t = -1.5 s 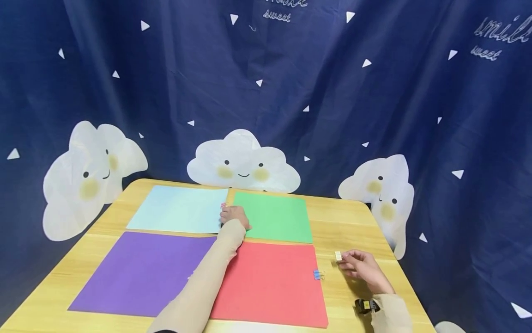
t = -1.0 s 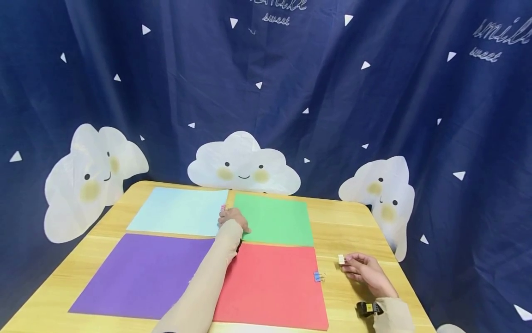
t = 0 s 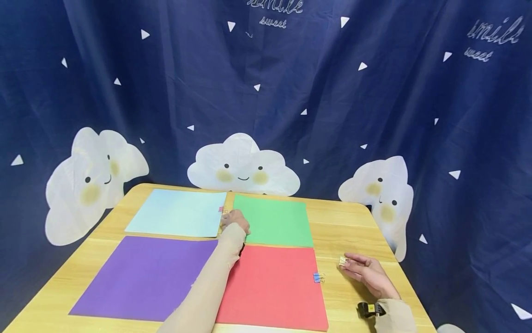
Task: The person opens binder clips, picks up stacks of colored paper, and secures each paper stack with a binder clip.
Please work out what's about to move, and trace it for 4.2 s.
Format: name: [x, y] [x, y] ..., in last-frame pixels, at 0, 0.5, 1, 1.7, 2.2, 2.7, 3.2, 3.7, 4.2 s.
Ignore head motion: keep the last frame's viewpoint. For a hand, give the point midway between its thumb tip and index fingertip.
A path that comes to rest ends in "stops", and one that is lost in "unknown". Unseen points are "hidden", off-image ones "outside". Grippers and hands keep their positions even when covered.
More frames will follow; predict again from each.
green paper stack: [273, 220] [273, 220] [271, 218] [272, 221] [272, 220] [270, 219] [268, 212] [266, 209] [268, 205]
left hand: [240, 227] [240, 227] [239, 227] [234, 222] [232, 217] [231, 217] [229, 213] [225, 211] [225, 208]

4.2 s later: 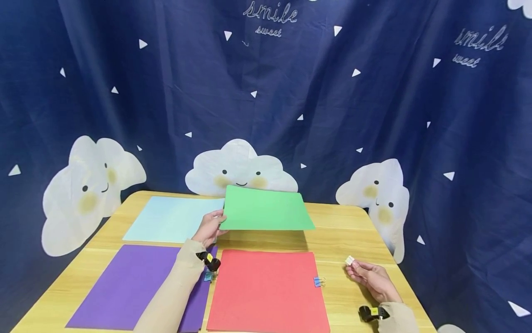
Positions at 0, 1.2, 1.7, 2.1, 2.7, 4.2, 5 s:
green paper stack: [266, 209] [256, 216] [254, 221] [255, 225] [258, 230] [263, 235] [263, 232]
pale yellow binder clip: [350, 261] [349, 260] [348, 247] [340, 239] [325, 232] [311, 234] [309, 226]
left hand: [223, 214] [208, 220] [206, 226] [206, 229] [208, 233] [213, 236] [213, 234]
right hand: [347, 266] [348, 265] [347, 251] [340, 243] [324, 237] [311, 238] [309, 234]

